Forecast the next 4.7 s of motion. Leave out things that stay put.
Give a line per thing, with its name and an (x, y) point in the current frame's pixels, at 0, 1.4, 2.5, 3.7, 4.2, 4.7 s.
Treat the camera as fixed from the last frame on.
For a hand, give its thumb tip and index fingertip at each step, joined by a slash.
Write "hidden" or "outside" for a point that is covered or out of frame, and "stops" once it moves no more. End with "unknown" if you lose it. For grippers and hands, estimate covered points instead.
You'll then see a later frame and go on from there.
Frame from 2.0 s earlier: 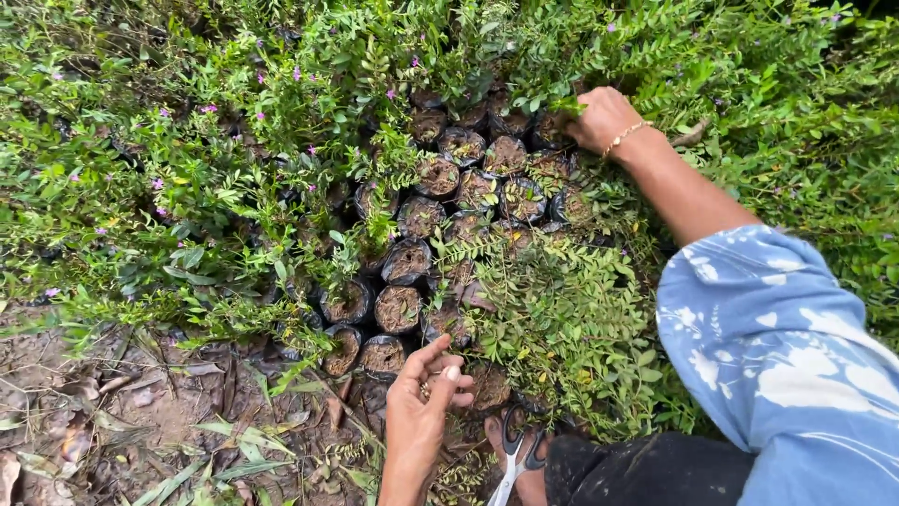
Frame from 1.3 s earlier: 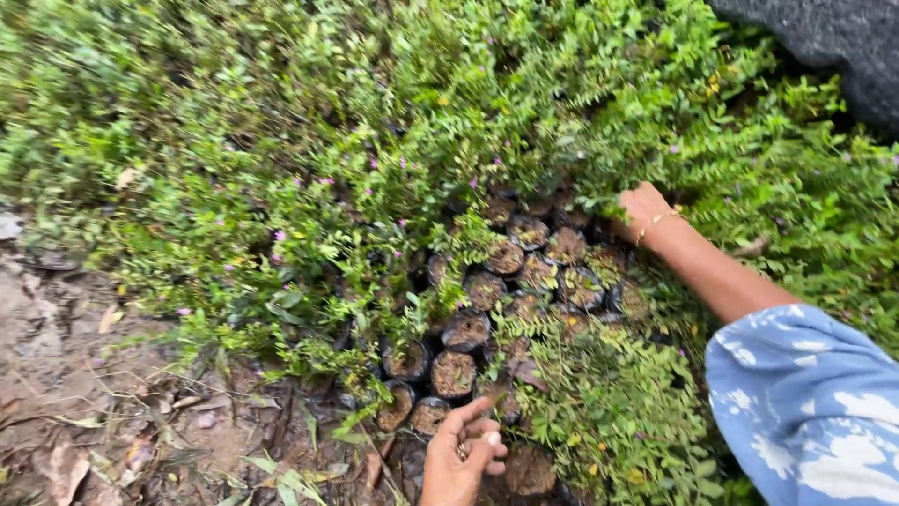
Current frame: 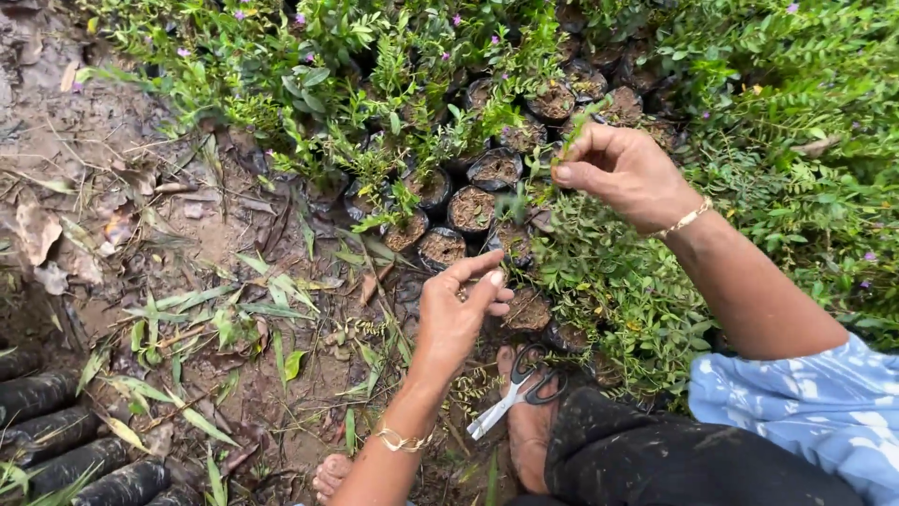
small bunch of green leafy cuttings: (576, 134) (470, 225) (442, 221) (448, 227) (373, 205) (426, 218)
left hand: (497, 276)/(499, 254) (469, 264)/(466, 258) (448, 258)/(451, 254) (444, 272)/(446, 267) (386, 245)/(388, 242) (441, 257)/(448, 255)
right hand: (555, 176)/(564, 174) (525, 227)/(534, 211) (484, 252)/(493, 245) (464, 229)/(475, 224) (451, 308)/(449, 299) (525, 202)/(527, 202)

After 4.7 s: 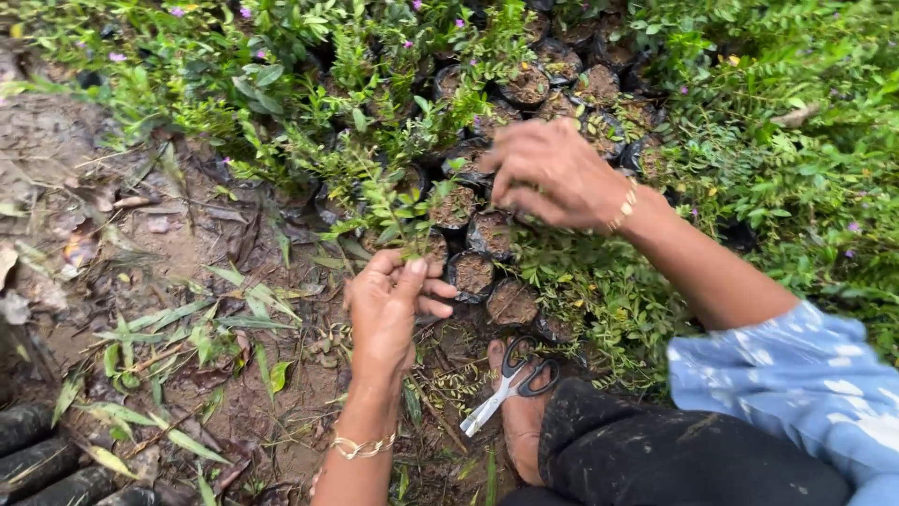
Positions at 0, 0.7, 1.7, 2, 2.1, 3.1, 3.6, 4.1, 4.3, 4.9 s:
small bunch of green leafy cuttings: (398, 218) (402, 216) (460, 199) (466, 223) (448, 224) (461, 224) (450, 233) (468, 225) (470, 226) (476, 231)
left hand: (416, 258)/(424, 255) (418, 257)/(423, 250) (439, 263)/(441, 245) (440, 272)/(446, 255) (443, 273)/(445, 260) (464, 272)/(467, 265) (464, 271)/(467, 256) (466, 265)/(469, 258) (471, 271)/(473, 264) (463, 286)/(467, 270)
right hand: (499, 195)/(502, 194) (479, 188)/(485, 157) (457, 241)/(459, 214) (529, 221)/(507, 180) (584, 175)/(564, 156) (552, 203)/(530, 139) (481, 273)/(476, 178) (490, 254)/(492, 192) (495, 253)/(495, 188) (492, 255)/(499, 185)

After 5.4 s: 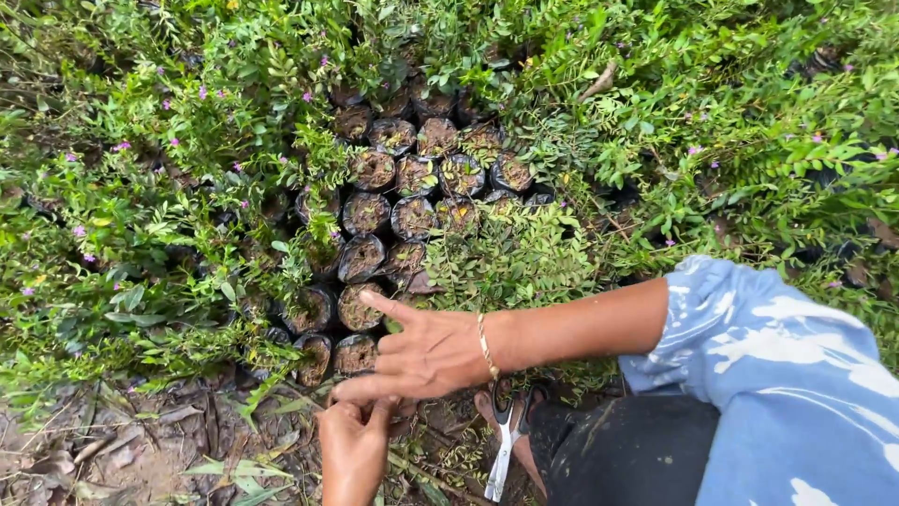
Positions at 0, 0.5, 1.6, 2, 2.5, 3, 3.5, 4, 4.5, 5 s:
small bunch of green leafy cuttings: (387, 339) (417, 342) hidden hidden hidden hidden hidden hidden hidden hidden
small bunch of green leafy cuttings: hidden hidden hidden hidden hidden (506, 230) (416, 288) (389, 335) (252, 352) (367, 340)
left hand: (391, 396)/(400, 400) (408, 373)/(405, 351) (391, 366)/(344, 328) (391, 369)/(356, 328) (403, 385)/(378, 342) (403, 390)/(386, 351) (389, 382)/(389, 355) (379, 381)/(381, 365) (272, 406)/(268, 393) (380, 379)/(383, 367)
right hand: (386, 385)/(349, 386) (410, 334)/(396, 336) (364, 113)/(365, 117) (351, 108)/(359, 112) (558, 184)/(551, 142) (519, 224)/(480, 195) (418, 286)/(408, 277) (390, 361)/(373, 331) (413, 311)/(377, 263) (391, 353)/(384, 329)

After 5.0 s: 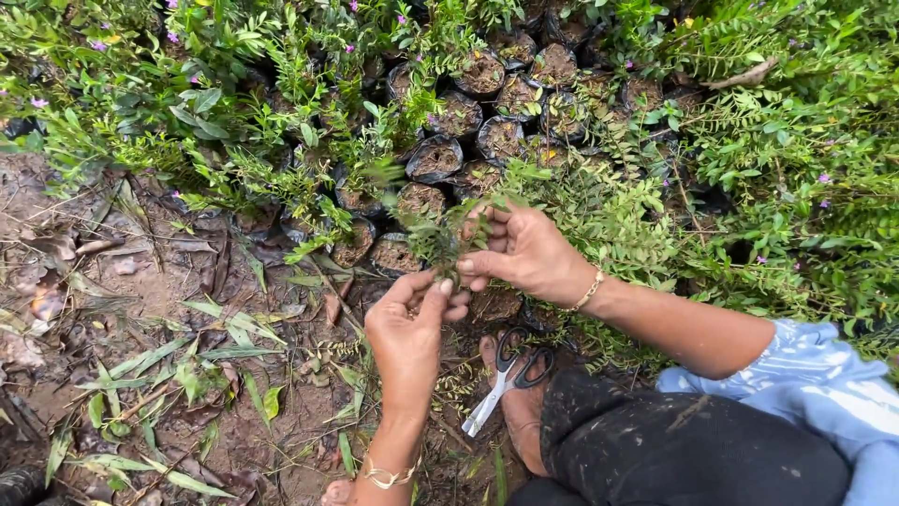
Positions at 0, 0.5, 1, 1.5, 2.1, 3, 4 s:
small bunch of green leafy cuttings: (442, 242) (449, 244) (437, 238) (409, 230) (447, 241) (391, 237) (422, 230)
left hand: (443, 286)/(446, 276) (452, 290)/(454, 281) (442, 287)/(438, 271) (429, 286)/(436, 291) (457, 305)/(462, 308) (439, 283)/(449, 284) (445, 286)/(449, 284)
right hand: (467, 262)/(465, 236) (460, 265)/(461, 239) (568, 127)/(592, 101) (488, 251)/(479, 254) (465, 261)/(484, 271) (575, 172)/(579, 168) (460, 245)/(460, 216)

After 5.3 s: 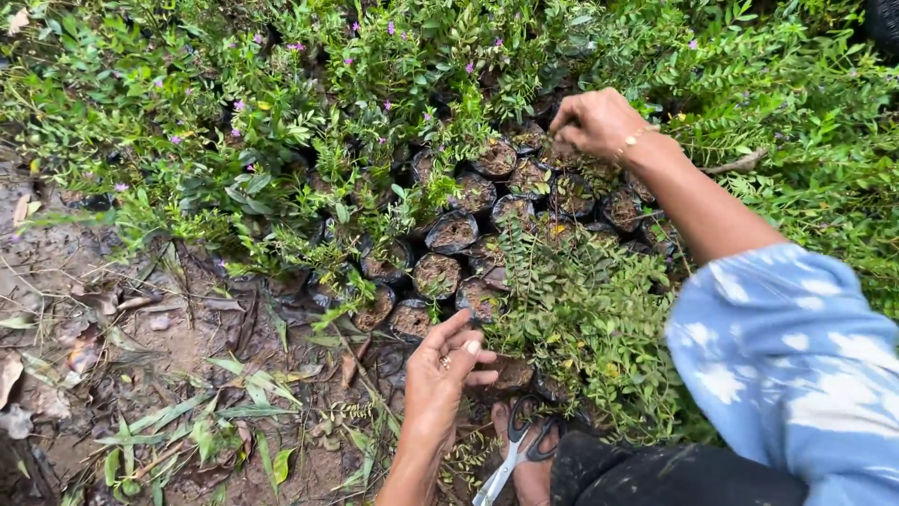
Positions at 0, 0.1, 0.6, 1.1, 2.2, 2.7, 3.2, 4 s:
small bunch of green leafy cuttings: (551, 138) (532, 122) (517, 117) (505, 107) hidden hidden hidden hidden
bunch of olive and green leafy cuttings: hidden hidden hidden hidden hidden hidden (481, 283) (413, 289)
left hand: (477, 345)/(468, 314) (475, 348)/(465, 314) (464, 345)/(453, 310) (458, 341)/(447, 308) (446, 351)/(464, 316) (405, 350)/(412, 329) (453, 357)/(458, 340) (396, 354)/(405, 339)
right hand: (564, 131)/(557, 136) (558, 115)/(549, 117) (548, 123)/(553, 130) (525, 114)/(535, 118) (543, 355)/(542, 371) (531, 256)/(500, 266) (483, 342)/(495, 329) (477, 349)/(482, 340)

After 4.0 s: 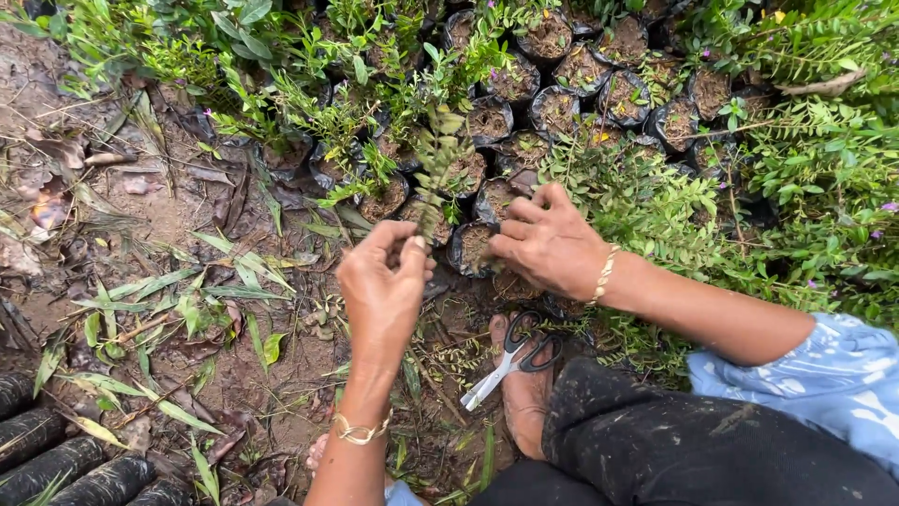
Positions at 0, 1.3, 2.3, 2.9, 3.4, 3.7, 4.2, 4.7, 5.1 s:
bunch of olive and green leafy cuttings: (437, 176) (434, 183) (490, 195) (469, 186) (453, 179) (441, 171) (434, 172) (430, 167) (389, 156)
pale green leafy branch: hidden hidden hidden hidden (593, 190) (569, 208) (498, 207) stops
left hand: (410, 249)/(422, 234) (438, 244)/(434, 247) (477, 271)/(478, 263) (485, 288)/(484, 270) (438, 236)/(443, 236) (448, 237)/(447, 242) (443, 236)/(450, 240) (436, 232)/(442, 234) (414, 231)/(414, 228)
right hand: (497, 256)/(504, 247) (473, 201)/(473, 210) (525, 224)/(522, 228) (511, 258)/(519, 254) (637, 159)/(624, 147) (690, 150)/(675, 140) (598, 157)/(573, 154) (553, 194)/(550, 174) (638, 108)/(622, 114)

